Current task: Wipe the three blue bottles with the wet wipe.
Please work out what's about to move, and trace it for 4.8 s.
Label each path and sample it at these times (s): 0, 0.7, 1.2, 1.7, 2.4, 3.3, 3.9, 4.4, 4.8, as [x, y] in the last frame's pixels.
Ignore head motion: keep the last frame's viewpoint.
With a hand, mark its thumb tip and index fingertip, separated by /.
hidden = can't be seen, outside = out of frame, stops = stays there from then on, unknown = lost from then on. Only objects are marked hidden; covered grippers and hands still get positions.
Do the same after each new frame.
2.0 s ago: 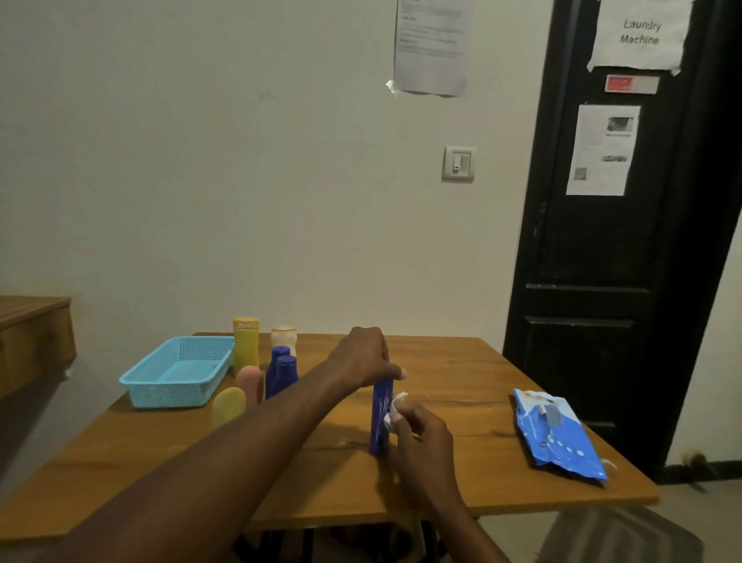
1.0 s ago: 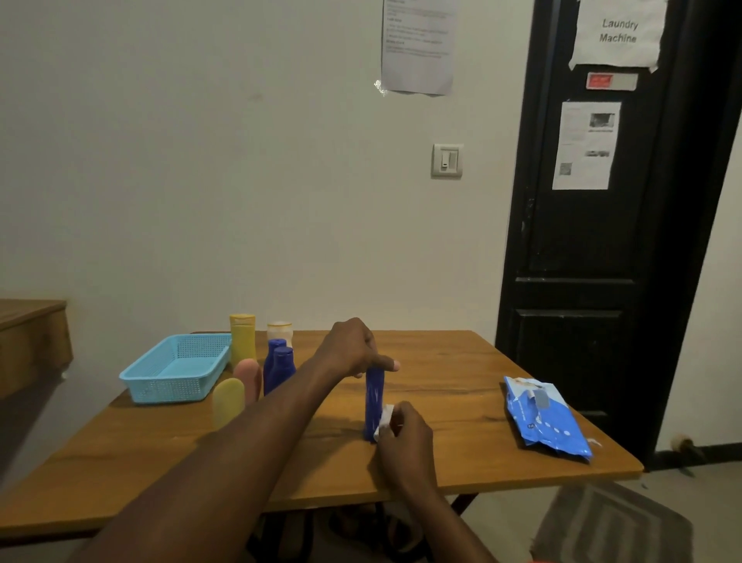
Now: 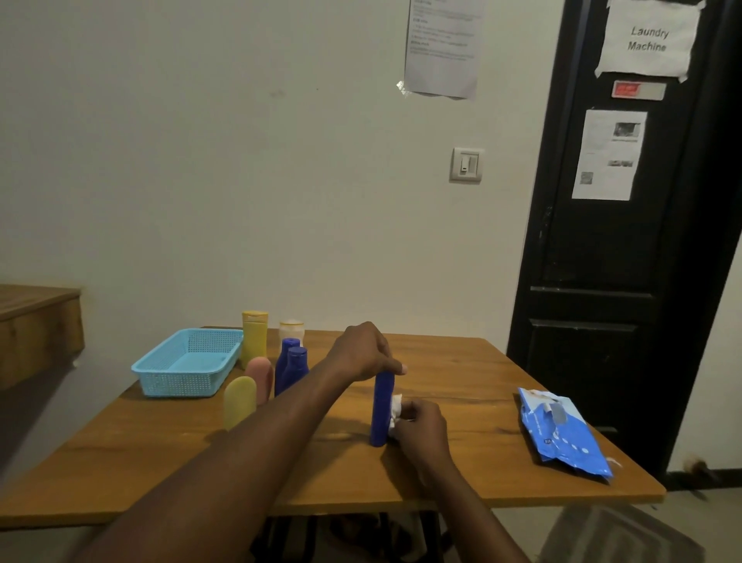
crumpled white wet wipe: [397, 410] [401, 415] [392, 435] [402, 389] [400, 397] [383, 389] [382, 382] [390, 388] [378, 378]
left hand: [407, 368]/[391, 365] [396, 370]/[398, 358] [400, 370]/[404, 363] [395, 370]/[402, 361] [379, 370]/[402, 367] [381, 371]/[396, 358] [376, 371]/[396, 362] [363, 371]/[384, 341] [363, 371]/[388, 363]
right hand: [394, 422]/[389, 412] [398, 420]/[397, 404] [387, 432]/[390, 420] [399, 401]/[395, 387] [398, 404]/[390, 392] [383, 391]/[385, 381] [381, 382]/[389, 375] [392, 389]/[377, 383] [384, 380]/[380, 367]

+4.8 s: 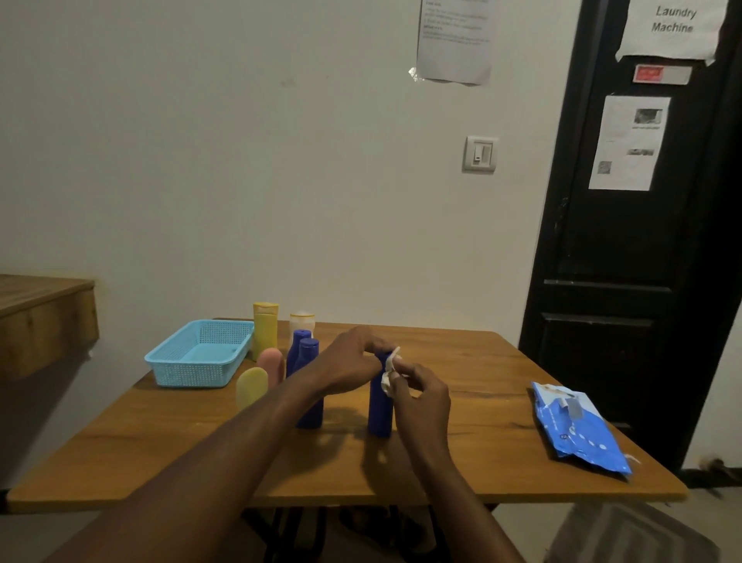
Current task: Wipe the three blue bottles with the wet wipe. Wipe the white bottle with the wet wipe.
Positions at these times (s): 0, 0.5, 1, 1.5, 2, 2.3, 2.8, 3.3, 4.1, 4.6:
blue bottle: [380, 398] [382, 399] [381, 399] [382, 399] [373, 389] [351, 356] [336, 365] [337, 364] [336, 357] [336, 357]
crumpled white wet wipe: [391, 370] [391, 395] [391, 420] [396, 384] [397, 421] [386, 410] [381, 411] [374, 388] [331, 291] [347, 303]
left hand: [375, 363]/[401, 355] [385, 359]/[395, 346] [384, 361]/[394, 346] [385, 360]/[394, 345] [380, 350]/[382, 338] [361, 321]/[364, 308] [344, 337]/[345, 326] [354, 326]/[342, 314] [313, 306]/[311, 292] [316, 315]/[308, 305]
right hand: [397, 373]/[393, 359] [392, 369]/[380, 362] [389, 421]/[381, 407] [394, 389]/[377, 379] [398, 418]/[398, 401] [388, 412]/[384, 396] [384, 411]/[381, 395] [378, 389]/[376, 374] [338, 297]/[327, 289] [352, 307]/[345, 297]

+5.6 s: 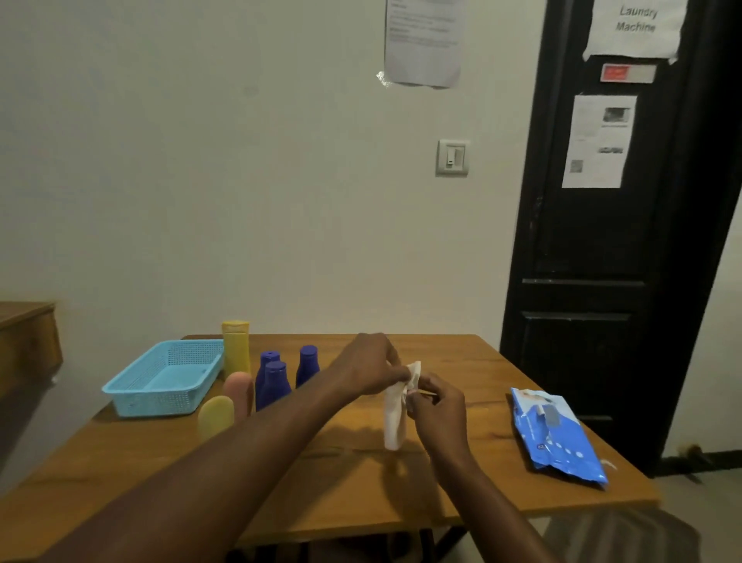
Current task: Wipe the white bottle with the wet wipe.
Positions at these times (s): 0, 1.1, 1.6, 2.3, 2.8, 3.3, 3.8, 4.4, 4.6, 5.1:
crumpled white wet wipe: [413, 382] [405, 401] [411, 405] [409, 409] [404, 436] [402, 430] [399, 430] [395, 414] [394, 409] [390, 396]
white bottle with gold-rimmed cap: [394, 414] [395, 434] [395, 435] [392, 439] [386, 439] [380, 438] [375, 451] stops
left hand: [409, 368]/[400, 368] [406, 403]/[399, 402] [407, 403]/[396, 404] [405, 405]/[396, 409] [385, 403]/[398, 391] [364, 401]/[400, 393] [399, 422]/[405, 397] [397, 430]/[384, 372] [398, 428]/[384, 377] [396, 431]/[382, 381]
right hand: [412, 390]/[403, 373] [385, 437]/[392, 393] [366, 448]/[407, 396] [358, 453]/[407, 397] [380, 464]/[386, 427] [376, 441]/[383, 402] [395, 435]/[392, 404] [394, 436]/[368, 421] [400, 471]/[373, 460] [384, 446]/[388, 388]

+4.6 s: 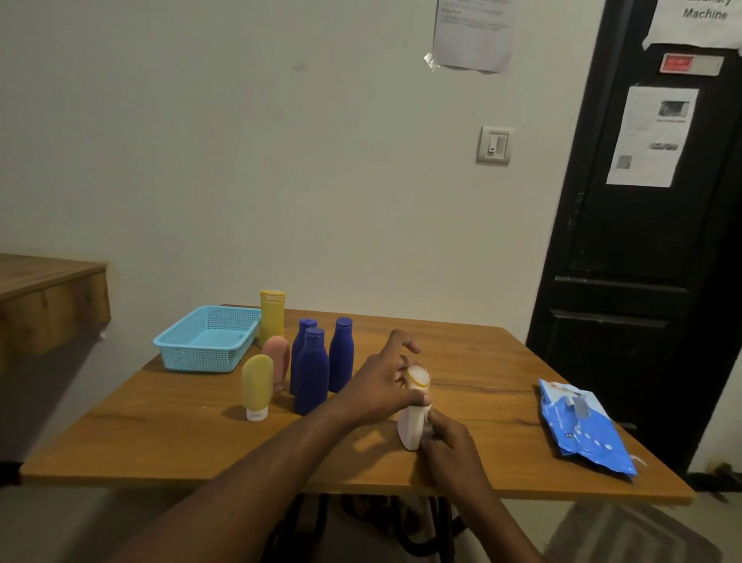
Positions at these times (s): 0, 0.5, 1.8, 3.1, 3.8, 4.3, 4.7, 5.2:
crumpled white wet wipe: [427, 380] [424, 368] hidden [400, 399] [405, 343] [396, 362] [371, 350] [392, 351]
white bottle with gold-rimmed cap: [413, 413] [410, 413] [410, 414] [384, 390] [381, 387] stops
left hand: [430, 398]/[419, 349] [429, 400]/[417, 352] [439, 398]/[422, 363] [404, 372]/[383, 348] [400, 366]/[381, 339] [396, 368]/[380, 350] [375, 362]/[370, 329] [398, 371]/[381, 348]
right hand: [429, 439]/[404, 426] [416, 413]/[422, 360] [382, 440]/[431, 389] [391, 407]/[383, 391] [404, 347]/[395, 333] [411, 373]/[392, 351] [381, 370]/[363, 351] [412, 366]/[398, 345]

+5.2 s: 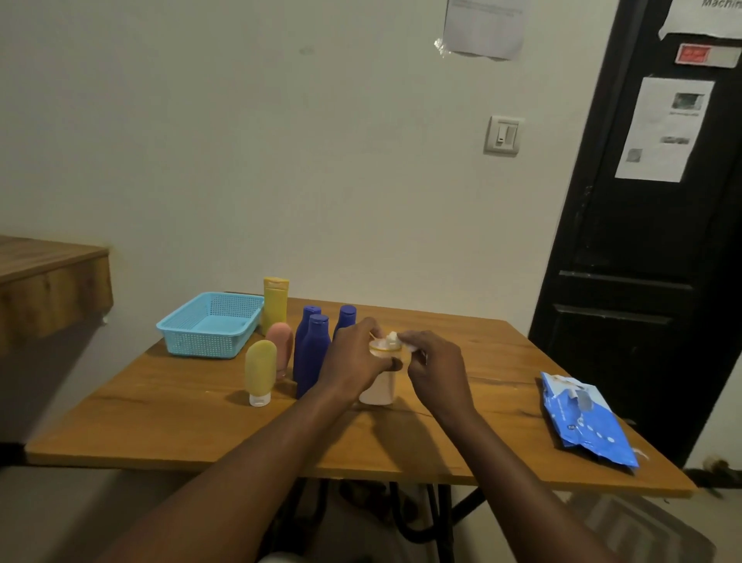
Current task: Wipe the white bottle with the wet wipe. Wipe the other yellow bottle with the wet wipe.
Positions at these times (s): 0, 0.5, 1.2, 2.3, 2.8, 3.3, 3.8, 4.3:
crumpled white wet wipe: [397, 340] [400, 388] [413, 308] [303, 268] [339, 234] [441, 209] [485, 337] [481, 362]
tall yellow bottle with flat cap: [275, 304] [275, 304] [275, 304] [271, 298] [304, 262] [414, 247] [469, 368] [460, 395]
left hand: [402, 360]/[385, 336] [395, 358]/[378, 329] [390, 291]/[375, 268] [281, 302]/[269, 268] [315, 264]/[304, 226] [424, 244]/[410, 199] [483, 364]/[461, 301] [476, 391]/[452, 331]
right hand: [416, 355]/[402, 334] [399, 392]/[383, 375] [415, 308]/[408, 295] [311, 268]/[302, 260] [348, 235]/[337, 228] [444, 219]/[435, 197] [486, 351]/[476, 329] [496, 379]/[475, 353]

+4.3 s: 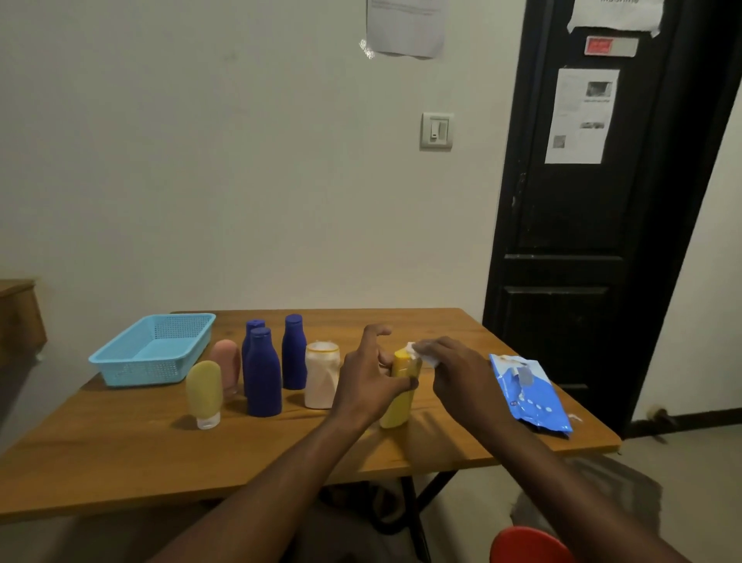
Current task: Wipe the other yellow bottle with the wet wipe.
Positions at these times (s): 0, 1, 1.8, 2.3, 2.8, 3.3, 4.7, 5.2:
crumpled white wet wipe: [422, 354] [394, 374] [406, 348] [418, 401] [400, 366] [410, 381] hidden [417, 393]
tall yellow bottle with flat cap: [401, 389] [394, 385] [394, 377] [402, 388] [394, 378] [385, 369] [405, 381] [409, 385]
left hand: [419, 383]/[392, 328] [393, 376]/[388, 358] [386, 367]/[390, 372] [402, 378]/[385, 349] [402, 390]/[404, 364] [399, 382]/[399, 389] [411, 379]/[409, 382] [418, 356]/[414, 336]
right hand: [437, 369]/[416, 346] [393, 407]/[388, 363] [379, 360]/[415, 335] [427, 355]/[402, 358] [397, 370]/[412, 347] [364, 379]/[396, 344] [407, 392]/[415, 379] [408, 399]/[418, 374]

